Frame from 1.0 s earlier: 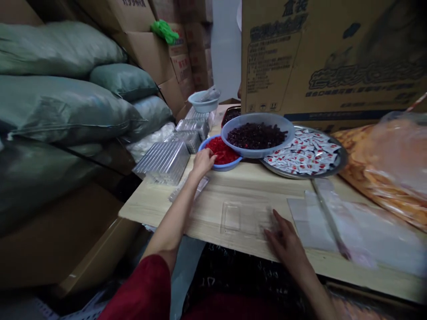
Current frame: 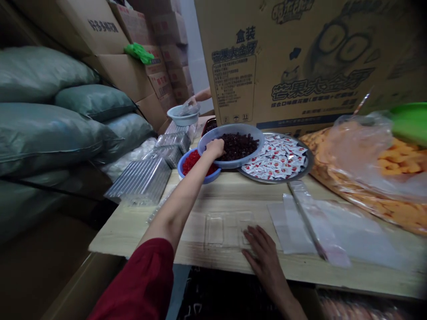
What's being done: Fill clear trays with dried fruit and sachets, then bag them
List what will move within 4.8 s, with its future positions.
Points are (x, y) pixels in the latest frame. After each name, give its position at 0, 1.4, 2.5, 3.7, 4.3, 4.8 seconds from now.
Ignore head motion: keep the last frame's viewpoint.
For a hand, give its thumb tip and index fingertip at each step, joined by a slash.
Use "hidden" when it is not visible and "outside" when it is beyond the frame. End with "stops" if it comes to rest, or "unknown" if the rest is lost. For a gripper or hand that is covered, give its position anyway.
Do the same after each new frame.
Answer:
left hand: (224, 154)/(223, 148) (204, 164)/(201, 161) (199, 139)/(202, 138) (245, 222)/(247, 222) (200, 166)/(200, 163) (199, 168)/(199, 167)

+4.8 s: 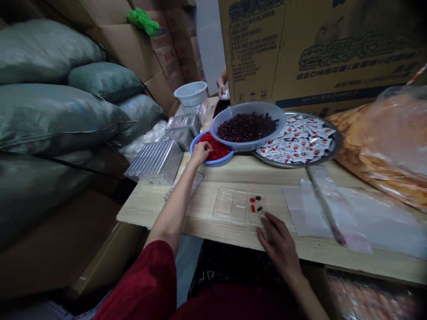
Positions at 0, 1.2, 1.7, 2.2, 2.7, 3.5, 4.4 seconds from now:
white and red sachet: hidden hidden hidden hidden hidden (268, 202) (237, 206)
left hand: (211, 151)/(211, 150) (255, 220)/(259, 219) (251, 213)/(257, 213) (223, 216)/(228, 213) (236, 195)/(239, 192) (243, 192)/(244, 188) (236, 202)/(242, 199)
right hand: (261, 231)/(260, 220) (269, 228)/(265, 220) (298, 202)/(293, 195) (286, 155)/(288, 152) (298, 137)/(302, 136) (270, 203)/(269, 197) (271, 224)/(262, 218)

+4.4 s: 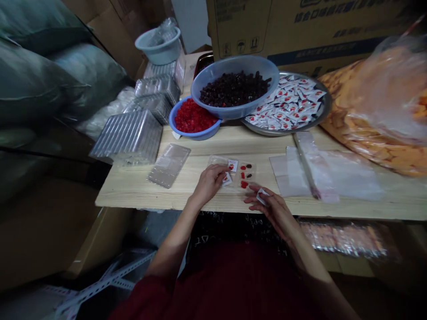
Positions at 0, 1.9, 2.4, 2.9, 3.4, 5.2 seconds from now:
orange mango-shaped candy: hidden outside (221, 179) (219, 165) (206, 177) (206, 177)
orange mango-shaped candy: hidden outside (229, 175) (233, 170) (213, 171) (213, 186)
left hand: (225, 174)/(231, 171) (197, 184)/(193, 177) (224, 179)/(227, 171) (216, 159)/(217, 156) (214, 167)/(213, 163) unknown
right hand: (260, 191)/(252, 186) outside (230, 170)/(230, 165) (235, 173)/(234, 165) (223, 164)/(221, 157) (237, 199)/(231, 177)

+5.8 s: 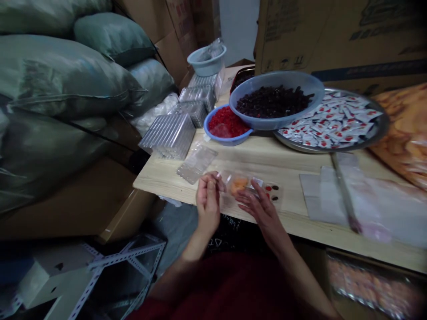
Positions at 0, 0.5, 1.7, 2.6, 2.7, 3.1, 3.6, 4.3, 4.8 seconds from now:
clear compartment tray: (254, 190) (256, 193) (254, 212) (252, 208) (248, 206) (243, 200) (270, 188) (290, 211) (291, 209)
clear plastic lid: (234, 187) (257, 192) (255, 212) (256, 207) (252, 205) (246, 199) (276, 187) (297, 210) (297, 209)
red dried fruit piece: (268, 188) (269, 188) (266, 200) (260, 194) (257, 191) (250, 185) (276, 171) hidden hidden
dark dried fruit piece: (275, 188) (277, 187) (271, 196) (264, 189) (262, 186) (254, 180) (281, 166) hidden hidden
red dried fruit piece: hidden (268, 196) (270, 209) (267, 202) (264, 199) (257, 192) (285, 179) hidden hidden
dark dried fruit piece: (275, 198) (276, 198) hidden (272, 198) (269, 196) (262, 189) (290, 175) hidden hidden
red dried fruit piece: hidden (270, 206) (276, 221) (274, 210) (271, 208) (265, 200) (293, 187) hidden hidden
white and red sachet: (257, 182) (257, 183) (254, 203) (249, 200) (246, 197) (240, 191) (264, 179) (287, 203) (289, 202)
white and red sachet: (253, 195) (253, 198) (260, 220) (261, 216) (258, 213) (254, 205) (281, 192) (303, 223) (304, 222)
orange mango-shaped candy: (240, 181) (241, 182) (237, 206) (235, 208) (232, 206) (227, 202) (251, 188) (272, 210) (273, 207)
orange mango-shaped candy: (236, 188) (238, 190) (239, 219) (240, 224) (238, 221) (234, 215) (259, 202) (278, 230) (279, 226)
clear plastic bag: hidden hidden (314, 189) (314, 189) (314, 189) (318, 186) (323, 201) (328, 197) (322, 197)
left hand: (213, 181)/(216, 186) (229, 183)/(226, 175) (232, 209)/(226, 197) (248, 216)/(246, 207) (246, 214)/(244, 205) (241, 208)/(239, 199) (267, 194)/(264, 184) (291, 222)/(286, 215) (293, 220)/(289, 217)
right hand: (253, 196)/(253, 181) (278, 205)/(289, 189) (279, 208)/(277, 195) (304, 203)/(305, 196) (304, 201)/(307, 198) (314, 199)/(314, 201) (317, 203)/(319, 207) (327, 204)/(326, 201) (320, 188)/(321, 195)

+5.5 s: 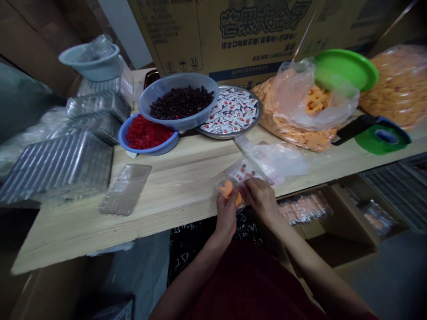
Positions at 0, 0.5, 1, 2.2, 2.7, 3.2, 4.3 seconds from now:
clear compartment tray: (239, 182) (244, 174) (245, 176) (399, 223) hidden hidden hidden
clear plastic lid: (239, 181) (244, 173) (245, 175) (399, 222) hidden hidden hidden
orange mango-shaped candy: (226, 188) (231, 181) (233, 180) (409, 221) hidden hidden hidden
orange mango-shaped candy: (238, 198) (238, 189) hidden (419, 235) hidden hidden hidden
clear plastic bag: (247, 173) (244, 173) (243, 177) (400, 222) hidden hidden hidden
long plastic-wrapped strip: (256, 158) (256, 158) (256, 158) (256, 158) (256, 158) (256, 158) (292, 140)
left hand: (238, 188)/(237, 186) (232, 190)/(235, 185) (226, 187)/(228, 192) (221, 198)/(217, 195) (226, 197)/(218, 194) (226, 192)/(220, 191) (252, 152)/(252, 148)
right hand: (247, 186)/(246, 190) (245, 184)/(242, 187) (228, 217)/(228, 192) outside unknown

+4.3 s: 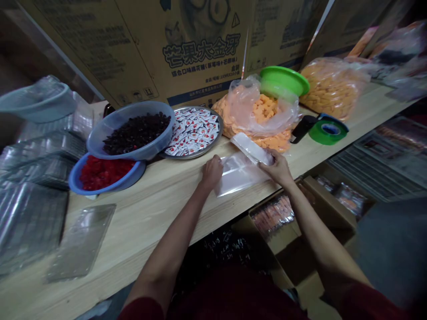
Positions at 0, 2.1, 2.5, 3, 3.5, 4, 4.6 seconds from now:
stack of clear plastic bags: (240, 173) (156, 229) stops
long plastic-wrapped strip: (254, 149) hidden hidden hidden hidden (221, 175) (221, 175)
clear compartment tray: hidden hidden hidden hidden outside (91, 259) (153, 236)
right hand: (258, 164)/(262, 151) (187, 228)/(182, 223) (186, 229)/(186, 220) (187, 229)/(188, 219) (186, 230)/(187, 219) (162, 232)/(168, 213) (184, 221)/(186, 204)

